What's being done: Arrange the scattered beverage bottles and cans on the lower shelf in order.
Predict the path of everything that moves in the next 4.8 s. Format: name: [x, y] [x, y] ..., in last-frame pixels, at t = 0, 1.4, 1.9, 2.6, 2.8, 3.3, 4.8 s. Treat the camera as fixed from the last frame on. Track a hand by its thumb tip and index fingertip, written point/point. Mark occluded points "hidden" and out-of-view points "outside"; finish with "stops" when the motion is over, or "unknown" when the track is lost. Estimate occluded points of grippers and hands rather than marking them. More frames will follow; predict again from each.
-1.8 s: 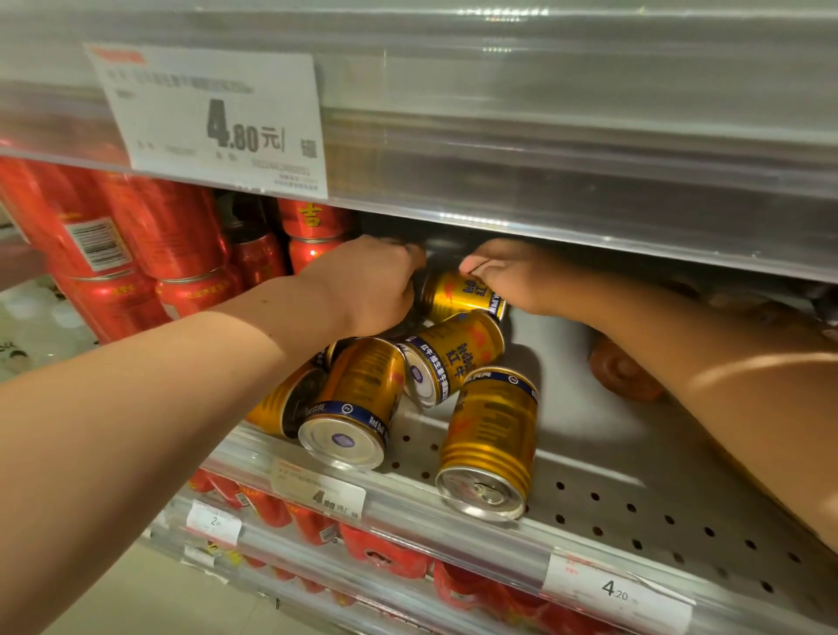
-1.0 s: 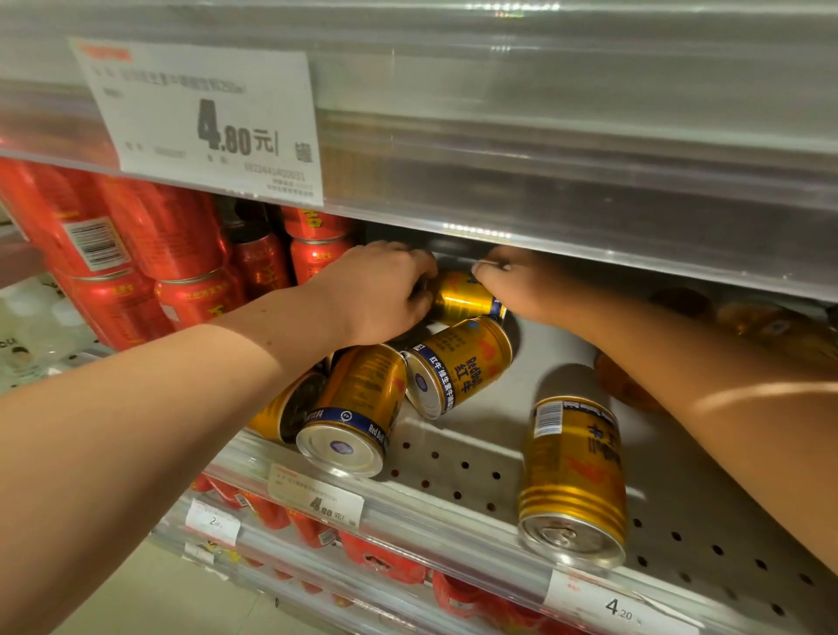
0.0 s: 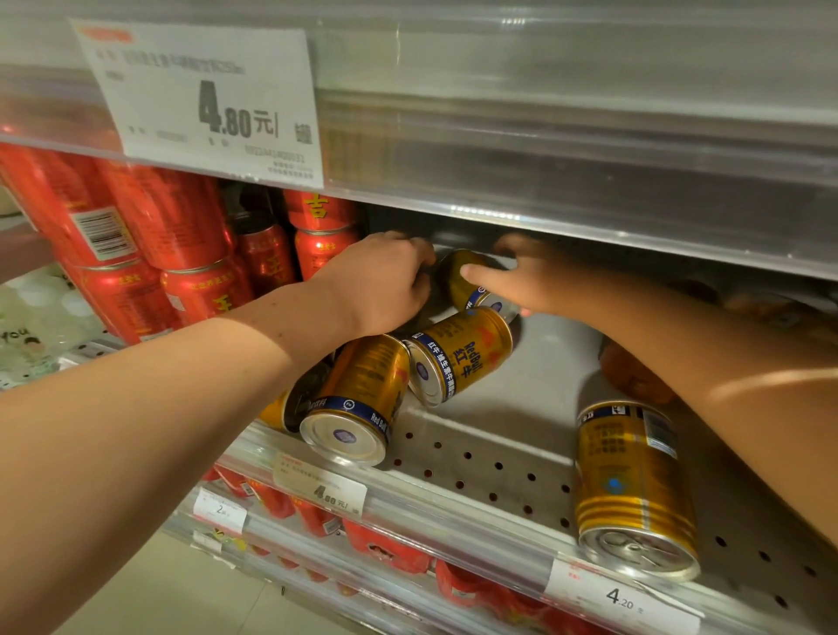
gold Red Bull can: [634, 488] [634, 488] [634, 488] [634, 488] [634, 488] [634, 488] [521, 426]
gold Red Bull can: [479, 285] [489, 289] [518, 290] [489, 281] [477, 280] [479, 279] hidden
gold Red Bull can: [458, 354] [443, 337] [448, 340] [444, 337] stops
left hand: [427, 275]/[431, 256] [454, 276]/[448, 277] [458, 286]/[452, 281] [440, 285]/[434, 279] [437, 287]/[429, 282] [435, 287]/[427, 275] [513, 498]/[501, 389]
right hand: [462, 262]/[478, 256] [500, 254]/[519, 280] [511, 299]/[516, 264] [516, 271]/[500, 246] [502, 296]/[473, 248] [503, 300]/[485, 268] [572, 473]/[596, 398]

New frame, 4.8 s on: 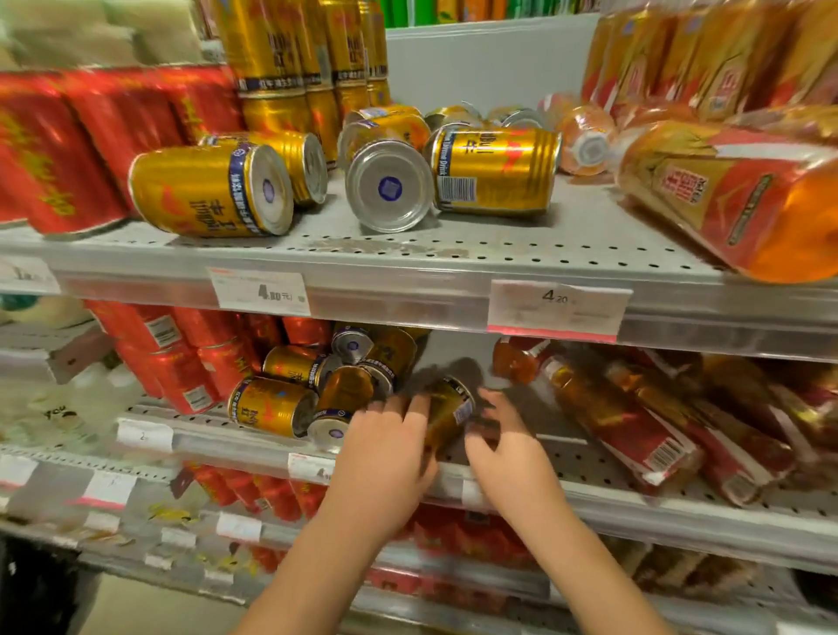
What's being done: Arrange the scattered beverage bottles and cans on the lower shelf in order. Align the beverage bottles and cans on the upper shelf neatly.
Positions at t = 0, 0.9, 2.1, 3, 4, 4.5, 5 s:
gold Red Bull can: [444, 410] [416, 412] hidden hidden hidden hidden hidden
orange Dongpeng drink bottle: [792, 124] [792, 124] [792, 124] outside outside outside outside
orange Dongpeng drink bottle: [733, 196] [733, 196] [733, 196] [733, 196] [733, 196] [698, 207] outside
left hand: [434, 448]/[422, 387] [393, 440]/[387, 406] [637, 253]/[672, 245] outside outside outside/[703, 137] outside
right hand: [467, 429]/[478, 384] [441, 439]/[444, 394] outside outside outside outside outside

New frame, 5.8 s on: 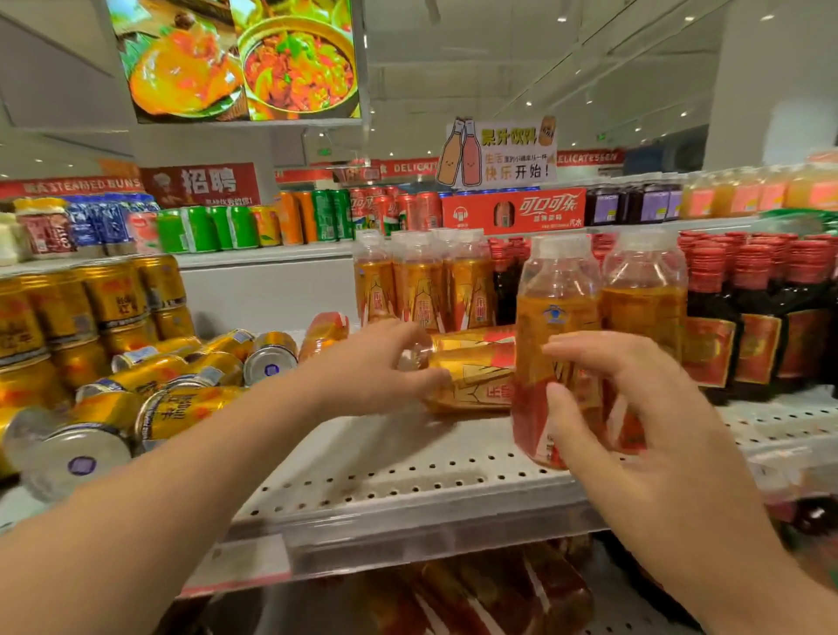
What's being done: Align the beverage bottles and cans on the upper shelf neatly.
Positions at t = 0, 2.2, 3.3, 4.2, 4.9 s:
orange Dongpeng drink bottle: [558, 351] [527, 344] stops
orange Dongpeng drink bottle: [469, 380] [425, 332] [417, 326] stops
orange Dongpeng drink bottle: [469, 340] [448, 329] [340, 347] [360, 341] [375, 338]
left hand: [448, 368]/[432, 345] [429, 321]/[436, 311] [391, 254]/[362, 268] [393, 347]/[381, 321] [398, 345]/[388, 320]
right hand: [550, 397]/[543, 356] [394, 374]/[455, 326] [385, 364]/[441, 324] [643, 395]/[676, 334] unknown

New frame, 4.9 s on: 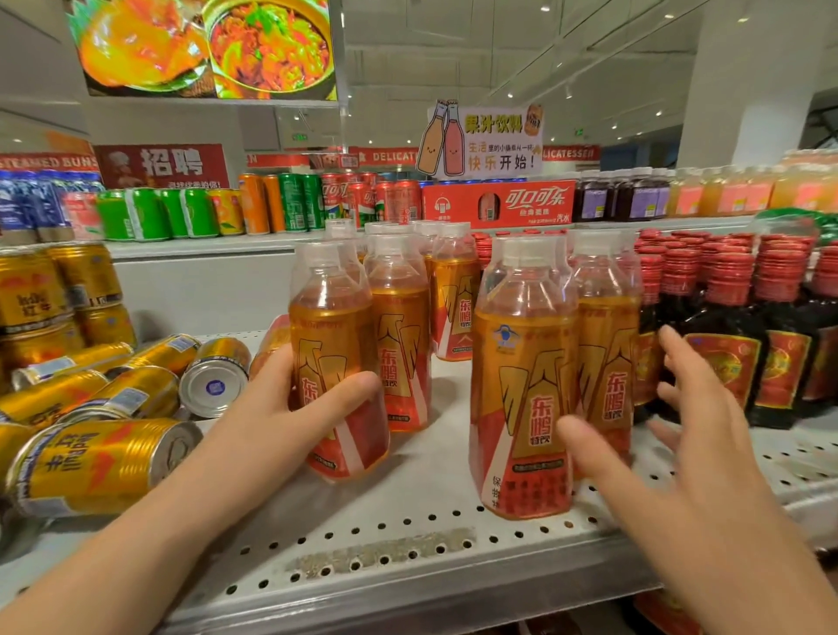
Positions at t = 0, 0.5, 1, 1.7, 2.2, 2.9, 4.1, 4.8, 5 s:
orange Dongpeng drink bottle: [601, 348] [538, 332] [518, 317] [513, 317] [513, 317] hidden hidden hidden hidden
orange Dongpeng drink bottle: [525, 378] [472, 345] [456, 326] [450, 306] [450, 306] hidden hidden hidden hidden
orange Dongpeng drink bottle: [397, 334] [397, 334] [397, 334] [389, 333] [387, 335] [515, 351] [529, 341] stops
orange Dongpeng drink bottle: [337, 363] [337, 363] [336, 365] [297, 361] [301, 361] [429, 351] [451, 347] stops
orange Dongpeng drink bottle: [271, 347] [271, 347] [271, 347] [271, 347] [271, 347] [271, 347] [271, 347] [284, 369] [280, 370]
left hand: [366, 372]/[355, 334] [362, 377]/[350, 340] [362, 390]/[344, 342] [336, 387]/[287, 350] [335, 388]/[288, 354] [470, 392]/[419, 353] [453, 396]/[426, 331] [327, 335]/[292, 332] [329, 336]/[294, 330]

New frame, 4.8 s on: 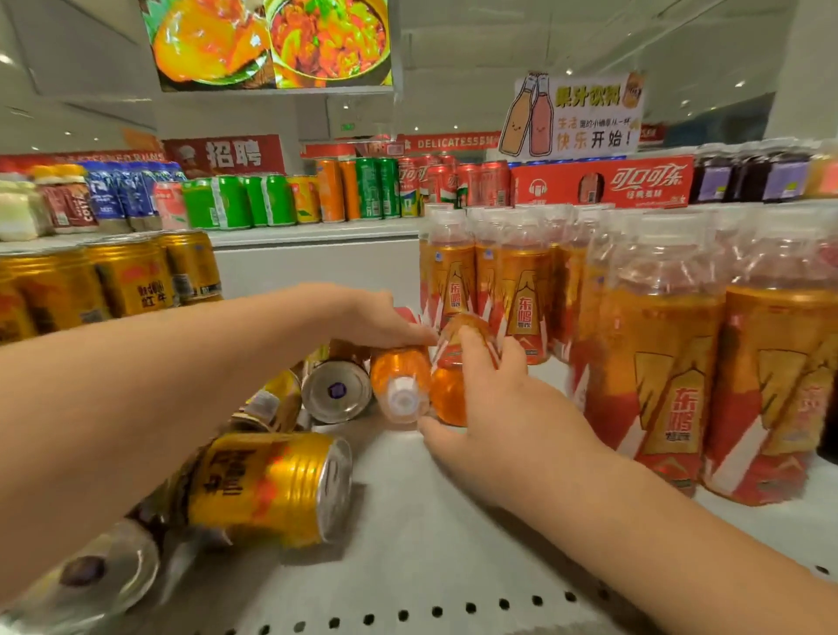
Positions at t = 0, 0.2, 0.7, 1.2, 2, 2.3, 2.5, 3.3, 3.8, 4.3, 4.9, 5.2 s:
orange Dongpeng drink bottle: [399, 371] [401, 373] [403, 371] [397, 330] [413, 343] [403, 345] [401, 347] [437, 343] [472, 350] hidden hidden hidden
orange Dongpeng drink bottle: [461, 369] [459, 366] [467, 379] [471, 388] [493, 344] [480, 360] [474, 375] [516, 382] [535, 393] [529, 386] [553, 364] [550, 362]
left hand: [444, 334]/[398, 329] [447, 335]/[407, 328] [437, 410]/[430, 339] [408, 318]/[401, 279] [420, 222]/[414, 254] [414, 217]/[420, 245] [412, 220]/[425, 248] [463, 214]/[466, 248] [493, 224]/[485, 273] [578, 388]/[523, 344] [565, 372]/[521, 334] [562, 401]/[521, 355]
right hand: [419, 411]/[462, 315] [429, 404]/[455, 334] [420, 424]/[475, 338] [429, 426]/[466, 343] [440, 526]/[515, 326] [416, 509]/[527, 321] [416, 502]/[546, 329] [465, 479]/[586, 349] [475, 519]/[619, 352] [675, 537]/[683, 430] [801, 444]/outside [798, 445]/outside

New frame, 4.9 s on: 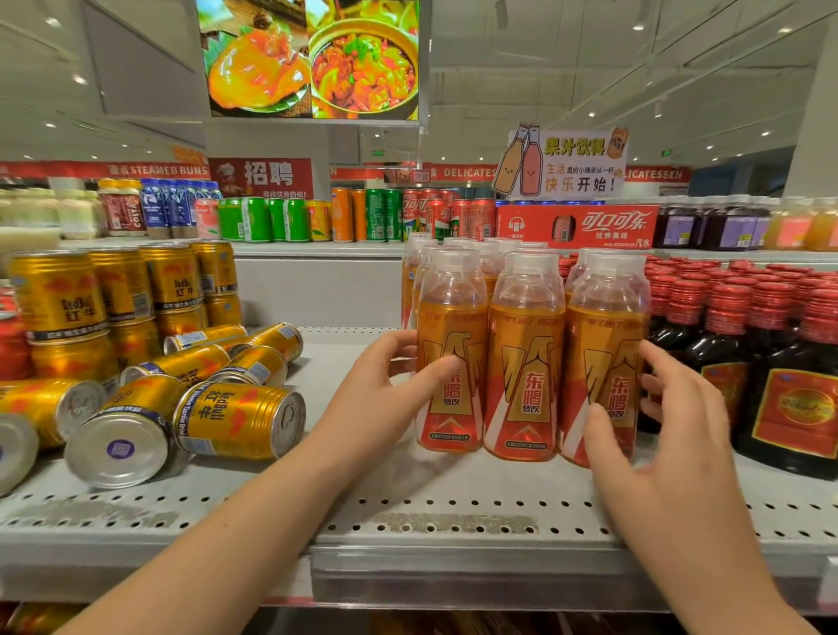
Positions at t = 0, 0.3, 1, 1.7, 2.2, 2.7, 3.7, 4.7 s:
gold Red Bull can: hidden hidden hidden [407, 343] [422, 346] [415, 359] [340, 387] [325, 419]
left hand: [450, 355]/[434, 330] [451, 377]/[433, 345] [450, 375]/[430, 346] [389, 370]/[406, 330] [391, 352]/[432, 322] [400, 379]/[436, 336] [352, 402]/[367, 302] [182, 473]/[228, 349]
right hand: [592, 411]/[637, 344] [590, 411]/[640, 342] [595, 410]/[654, 339] [394, 414]/[379, 376] [385, 385]/[375, 388] [395, 417]/[362, 404] [314, 428]/[351, 353] [275, 446]/[333, 418]

